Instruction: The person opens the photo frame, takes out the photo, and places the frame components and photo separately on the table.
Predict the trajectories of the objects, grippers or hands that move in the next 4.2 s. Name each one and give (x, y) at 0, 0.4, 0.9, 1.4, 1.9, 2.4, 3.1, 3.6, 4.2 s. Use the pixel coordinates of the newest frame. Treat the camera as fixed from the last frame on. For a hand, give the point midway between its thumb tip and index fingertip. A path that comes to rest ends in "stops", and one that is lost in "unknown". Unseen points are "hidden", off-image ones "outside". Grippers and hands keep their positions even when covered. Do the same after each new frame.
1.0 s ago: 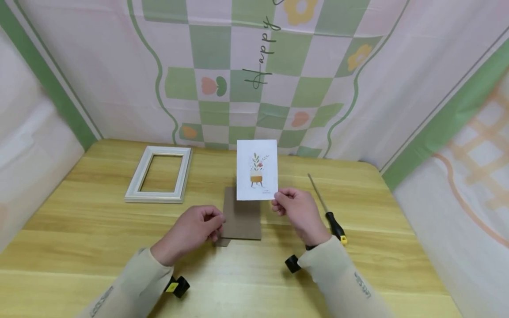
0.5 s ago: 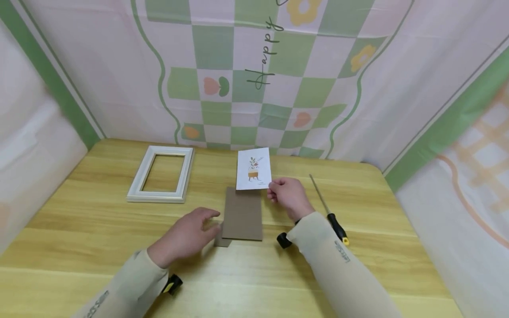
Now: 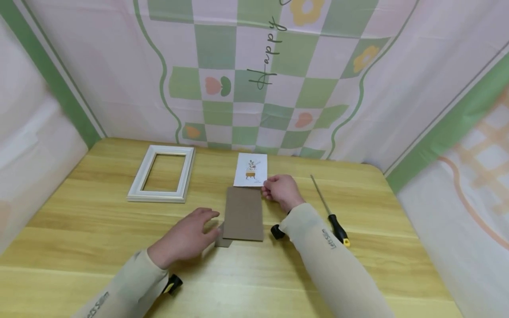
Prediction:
brown frame backing board: (243, 213) (243, 213) (243, 213) (243, 213) (243, 214) (239, 218) (212, 218) (201, 218) hidden
right hand: (275, 182) (274, 180) (278, 180) (277, 198) (271, 222) (265, 229) (235, 233) (224, 234) unknown

